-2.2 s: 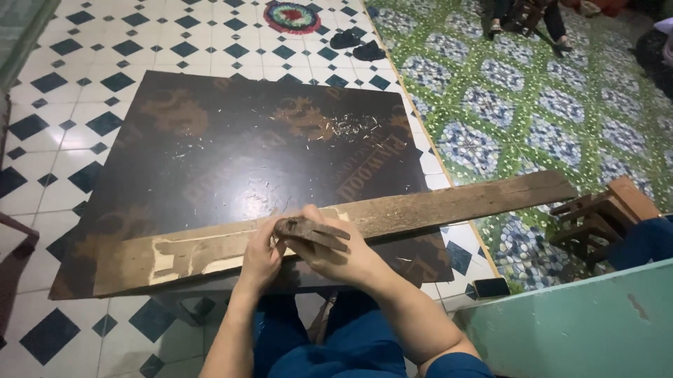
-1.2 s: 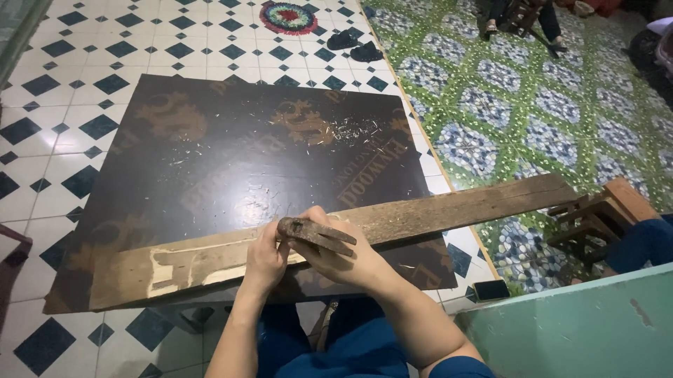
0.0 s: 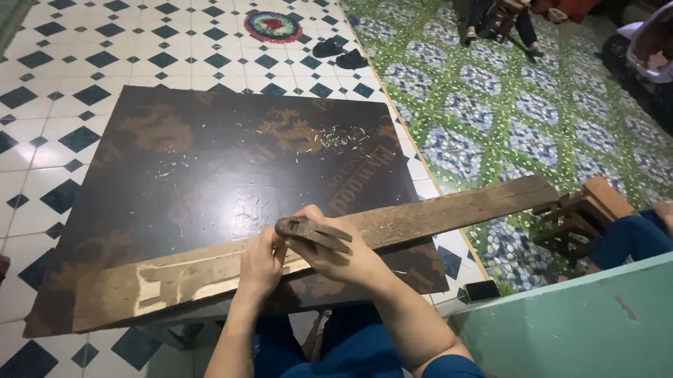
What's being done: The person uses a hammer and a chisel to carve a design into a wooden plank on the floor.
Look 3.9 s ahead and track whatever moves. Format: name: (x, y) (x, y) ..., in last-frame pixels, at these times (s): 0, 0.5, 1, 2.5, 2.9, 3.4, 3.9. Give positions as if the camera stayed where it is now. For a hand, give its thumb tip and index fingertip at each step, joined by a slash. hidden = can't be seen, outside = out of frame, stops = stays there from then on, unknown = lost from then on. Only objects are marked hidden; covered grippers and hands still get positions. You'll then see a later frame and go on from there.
claw hammer with wooden handle: (312, 236) (310, 240) (310, 241) (312, 219) (311, 215) (355, 243) (353, 251)
wood-handled chisel: (278, 243) (275, 246) (276, 247) (276, 230) (269, 211) (212, 240) (234, 251)
left hand: (291, 240)/(280, 245) (289, 241)/(278, 246) (289, 243)/(279, 243) (290, 234)/(281, 233) (275, 218)/(267, 214) (211, 235)/(219, 234) (201, 265)/(241, 250)
right hand: (289, 242)/(293, 224) (282, 244)/(296, 233) (281, 245)/(296, 230) (288, 220)/(288, 208) (281, 229)/(289, 214) (324, 252)/(332, 234) (324, 267)/(328, 249)

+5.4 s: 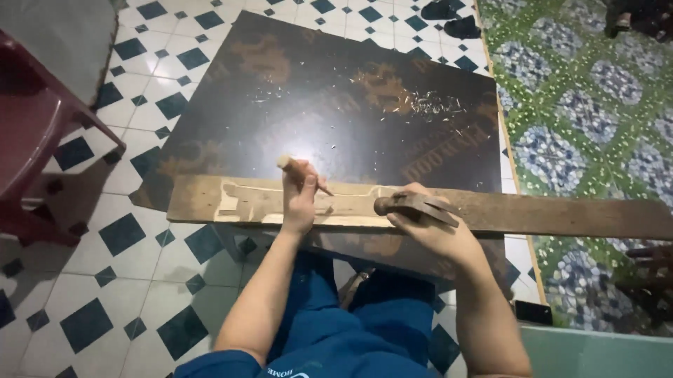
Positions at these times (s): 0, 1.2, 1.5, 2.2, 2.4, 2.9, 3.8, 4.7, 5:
claw hammer with wooden handle: (416, 208) (405, 183) (351, 157) (404, 199) (416, 213) (402, 206) (349, 135) (425, 252) (421, 252)
wood-handled chisel: (302, 176) (320, 179) (329, 181) (297, 172) (304, 168) (310, 170) (317, 165) (297, 179) (311, 176)
left hand: (312, 176)/(310, 168) (340, 183)/(326, 182) (348, 185)/(331, 179) (315, 169)/(298, 166) (325, 169)/(308, 165) (327, 175)/(313, 165) (329, 169)/(319, 165) (305, 169)/(303, 166) (327, 172)/(319, 169)
right hand: (382, 218)/(391, 199) (366, 189)/(373, 167) (328, 161)/(328, 154) (371, 207)/(381, 201) (387, 219)/(404, 238) (369, 210)/(381, 201) (322, 155)/(337, 157) (409, 254)/(403, 247) (405, 257)/(406, 277)

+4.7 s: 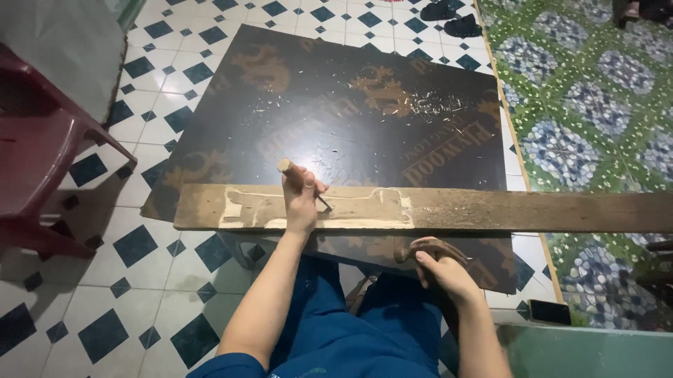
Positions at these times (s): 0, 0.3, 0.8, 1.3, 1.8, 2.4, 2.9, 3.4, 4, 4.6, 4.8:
claw hammer with wooden handle: (432, 250) (428, 250) (420, 230) (359, 160) (361, 150) (367, 151) (382, 149) (374, 153) (366, 149) (360, 175) (385, 177)
wood-handled chisel: (301, 182) (314, 177) (323, 179) (338, 186) (345, 181) (331, 182) (337, 180) (337, 182) (342, 184) (337, 201) (312, 219)
left hand: (308, 172)/(306, 168) (330, 174)/(322, 170) (342, 178)/(329, 177) (350, 184)/(339, 180) (360, 186)/(352, 183) (348, 177)/(341, 171) (353, 184)/(345, 168) (358, 183)/(338, 177) (361, 193)/(342, 185) (358, 203)/(340, 200) (327, 218)/(322, 216)
right hand: (416, 253)/(411, 246) (412, 255)/(414, 275) (391, 231)/(395, 229) (333, 172)/(351, 163) (327, 161)/(350, 156) (336, 166)/(346, 155) (348, 163)/(357, 157) (344, 164)/(353, 148) (339, 165)/(345, 150) (338, 192)/(346, 183) (359, 190)/(363, 171)

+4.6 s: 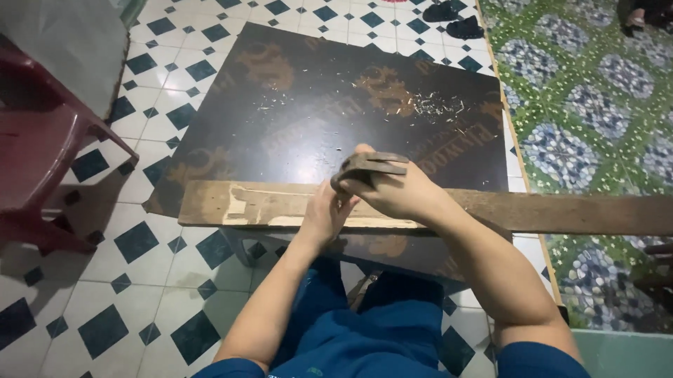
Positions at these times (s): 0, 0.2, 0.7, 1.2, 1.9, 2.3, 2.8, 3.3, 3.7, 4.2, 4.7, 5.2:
claw hammer with wooden handle: (366, 171) (390, 174) (401, 185) (397, 189) (391, 180) (366, 184) (364, 194) (348, 215) (368, 192) (371, 192) (380, 179) (379, 192)
wood-handled chisel: (341, 198) (316, 215) (316, 221) (315, 209) (323, 200) (326, 208) (329, 209) (317, 204) (334, 208) (337, 210) (334, 206) (332, 204)
left hand: (361, 201)/(343, 197) (331, 214)/(326, 212) (331, 220)/(316, 212) (336, 208)/(328, 203) (345, 198)/(334, 195) (347, 202)/(334, 196) (341, 206)/(334, 196) (343, 216)/(330, 199) (346, 205)/(342, 193) (343, 210)/(339, 193) (341, 206)/(337, 198) (341, 200)/(336, 195)
right hand: (344, 187)/(352, 179) (364, 185)/(368, 168) (376, 194)/(376, 174) (373, 192)/(372, 176) (364, 185)/(366, 166) (344, 200)/(347, 190) (338, 209)/(341, 183) (343, 231)/(340, 196) (354, 204)/(356, 190) (347, 199)/(363, 190) (347, 190)/(352, 184) (357, 205)/(361, 198)

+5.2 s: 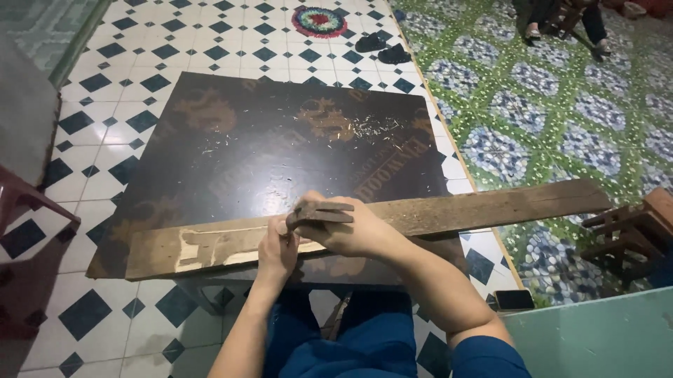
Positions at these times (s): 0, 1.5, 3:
claw hammer with wooden handle: (318, 216) (364, 209) (347, 221)
wood-handled chisel: (285, 233) (248, 218) (275, 236)
left hand: (293, 228)/(287, 224) (253, 216)/(263, 207) (287, 237)/(292, 236)
right hand: (299, 232)/(302, 224) (333, 222)/(339, 202) (311, 237)/(312, 212)

